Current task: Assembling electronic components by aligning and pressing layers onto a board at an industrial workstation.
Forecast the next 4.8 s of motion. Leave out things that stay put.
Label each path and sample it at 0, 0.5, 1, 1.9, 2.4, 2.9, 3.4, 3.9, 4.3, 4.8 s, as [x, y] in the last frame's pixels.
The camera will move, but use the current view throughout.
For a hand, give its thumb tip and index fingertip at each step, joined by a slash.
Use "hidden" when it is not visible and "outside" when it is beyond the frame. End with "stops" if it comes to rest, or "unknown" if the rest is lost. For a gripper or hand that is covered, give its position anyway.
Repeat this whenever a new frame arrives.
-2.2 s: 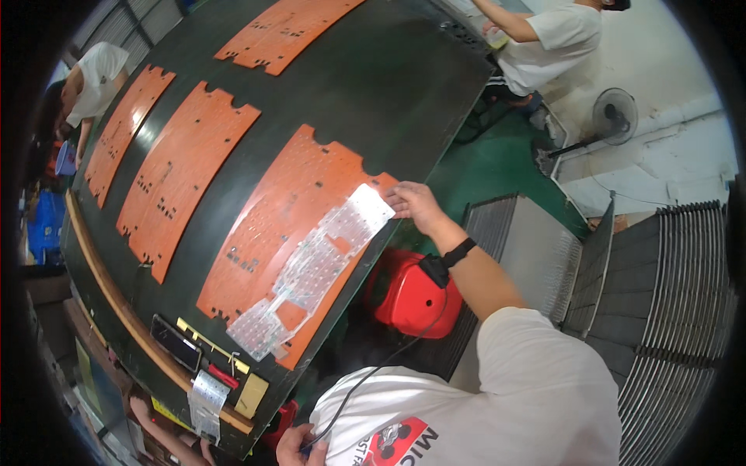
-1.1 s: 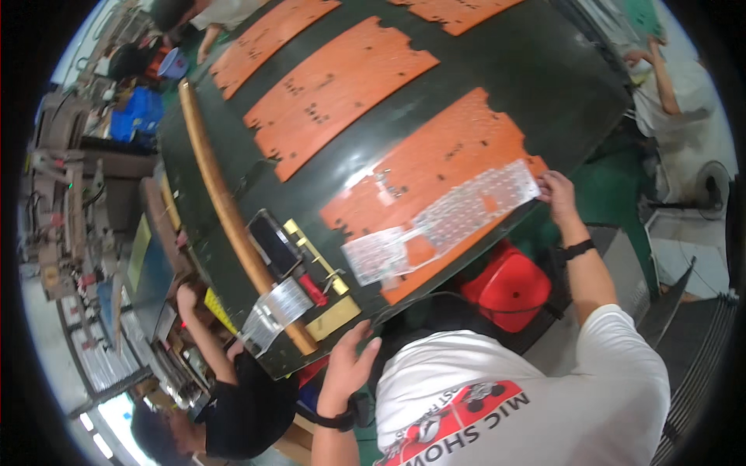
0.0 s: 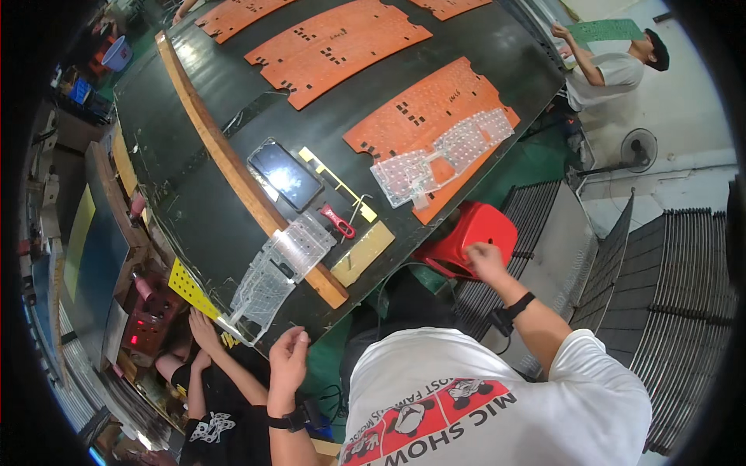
left hand: [303, 335]/[304, 331] [309, 346]/[311, 345] [322, 355]/[319, 351] [314, 351]/[311, 347] [285, 347]/[285, 342] [154, 318]/[161, 326] [153, 273]/[151, 280] [154, 284]/[150, 289] [158, 278]/[152, 284] [155, 274]/[150, 281]
right hand: [467, 249]/[464, 252] [326, 257]/[328, 267] [334, 244]/[329, 247] [337, 237]/[333, 245] [343, 232]/[340, 240] [389, 238]/[387, 246] [452, 292]/[451, 291] [456, 301]/[460, 302] [460, 294]/[463, 292] [465, 300]/[465, 302]

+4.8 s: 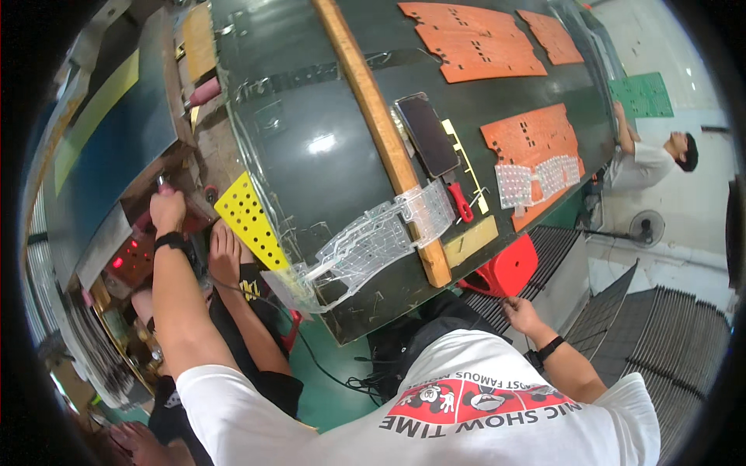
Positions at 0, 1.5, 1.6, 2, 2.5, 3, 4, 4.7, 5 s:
clear keyboard circuit membrane sheet: [367, 242] [339, 264] [339, 265] [336, 267] [336, 271] [338, 267] [363, 249] stops
left hand: [176, 193]/[164, 199] [246, 306]/[275, 292] [243, 309]/[272, 295] [238, 315]/[265, 300] [235, 319]/[260, 305] [236, 320]/[261, 305] [237, 297]/[254, 295] [113, 286]/[110, 293] [111, 296]/[105, 308]
right hand: [504, 306]/[501, 308] [495, 273]/[492, 272] [494, 274]/[492, 272] [490, 277]/[489, 276] [491, 275]/[490, 273] [492, 274]/[491, 272] [483, 276]/[482, 273] [470, 287]/[468, 288] [303, 276]/[304, 259]

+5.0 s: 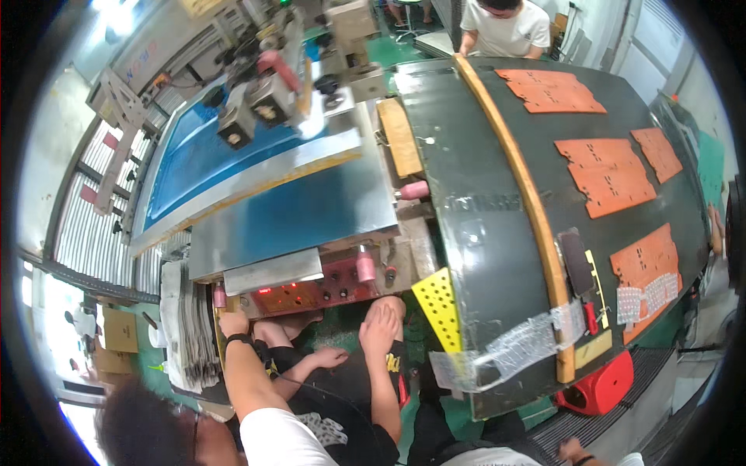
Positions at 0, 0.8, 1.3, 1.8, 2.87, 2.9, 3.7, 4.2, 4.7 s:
clear keyboard circuit membrane sheet: [649, 297] [649, 297] [649, 297] [649, 297] [649, 297] [649, 297] [646, 314] [638, 324] [636, 321]
left hand: [217, 303]/[199, 307] [191, 299]/[189, 302] [198, 291]/[194, 294] [353, 296]/[358, 284] [570, 367]/[570, 358] [572, 366]/[571, 357] [596, 373]/[593, 367] [601, 362]/[598, 358] [609, 347]/[606, 343]
right hand: [409, 367]/[414, 354] [353, 327]/[364, 314] [356, 326]/[367, 313] [508, 445]/[508, 447] [585, 387]/[579, 388] [589, 381]/[583, 383] [633, 319]/[623, 325] [635, 314]/[627, 321] [633, 310]/[627, 313]

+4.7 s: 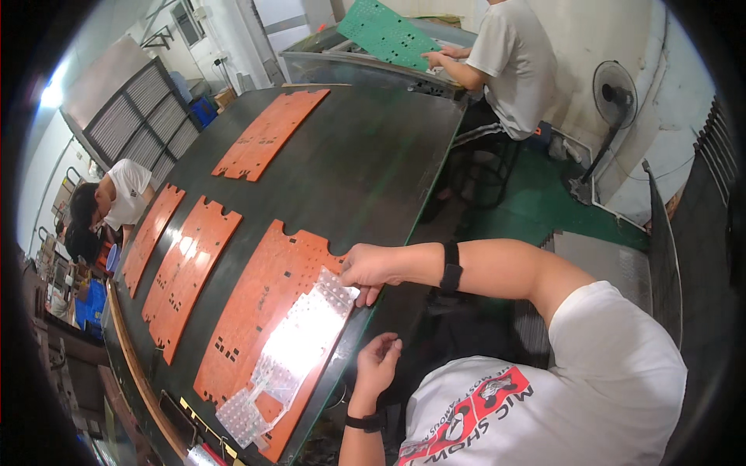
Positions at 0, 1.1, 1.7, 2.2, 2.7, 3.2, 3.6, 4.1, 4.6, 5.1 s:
clear keyboard circuit membrane sheet: [291, 352] [412, 322] [542, 315] [536, 336] [532, 302] [528, 281] [527, 291] [574, 285] hidden hidden
left hand: [398, 344]/[395, 338] [421, 339]/[395, 316] [487, 319]/[481, 282] [494, 293]/[514, 269] [463, 260]/[477, 250] [406, 277]/[412, 264] [390, 279]/[395, 266] [357, 286]/[361, 265] [319, 447]/[300, 438] [267, 446]/[239, 443]
right hand: [341, 283]/[345, 293] [524, 241]/[524, 249] [587, 342]/[579, 345] [535, 389]/[529, 387] [497, 354]/[494, 352] [516, 366]/[515, 364] [522, 361]/[520, 358] [528, 310]/[526, 311] [388, 267]/[385, 251] [341, 290]/[328, 247]

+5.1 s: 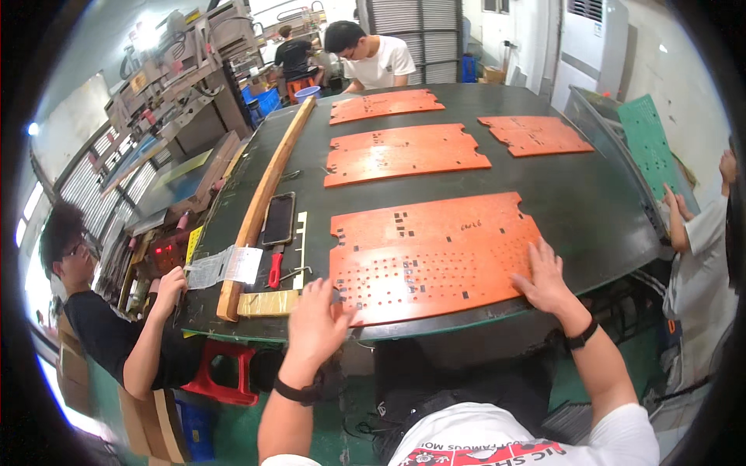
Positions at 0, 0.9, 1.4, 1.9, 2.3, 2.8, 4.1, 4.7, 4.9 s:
clear keyboard circuit membrane sheet: [219, 268] [209, 272] [219, 203] [415, 86] [451, 169] [431, 226] [435, 227] [428, 226] [446, 254]
left hand: [346, 305]/[327, 280] [244, 269]/[238, 264] [196, 168]/[192, 170] outside [301, 166]/[304, 163] [332, 241]/[329, 246] [375, 254]/[348, 232] [377, 266]/[349, 234] [387, 297]/[355, 258]
right hand: [519, 276]/[537, 245] [562, 258]/[569, 250] [518, 252]/[527, 232] [495, 226]/[463, 238] [567, 189]/[561, 193] [525, 197]/[524, 202] [515, 205]/[517, 207] [497, 233]/[499, 220] [516, 261]/[517, 245]

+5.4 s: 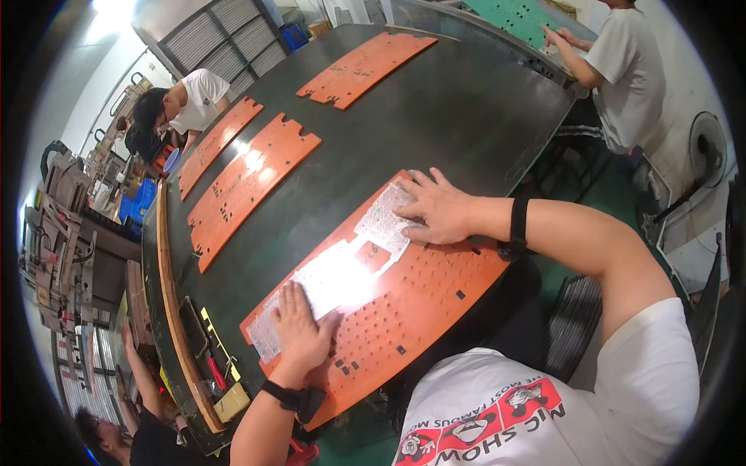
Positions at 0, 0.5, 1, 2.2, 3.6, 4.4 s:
clear keyboard circuit membrane sheet: [335, 274] [353, 242] [340, 265] [332, 270] [352, 141] [142, 247]
left hand: [334, 315]/[293, 287] [288, 319]/[259, 295] [298, 324]/[270, 298] [358, 397]/[319, 361] [372, 390]/[351, 373] [453, 335]/[438, 301]
right hand: [408, 234]/[399, 210] [309, 291]/[301, 257] [362, 268]/[345, 225] [405, 197]/[423, 176] [329, 43]/[342, 40] unknown

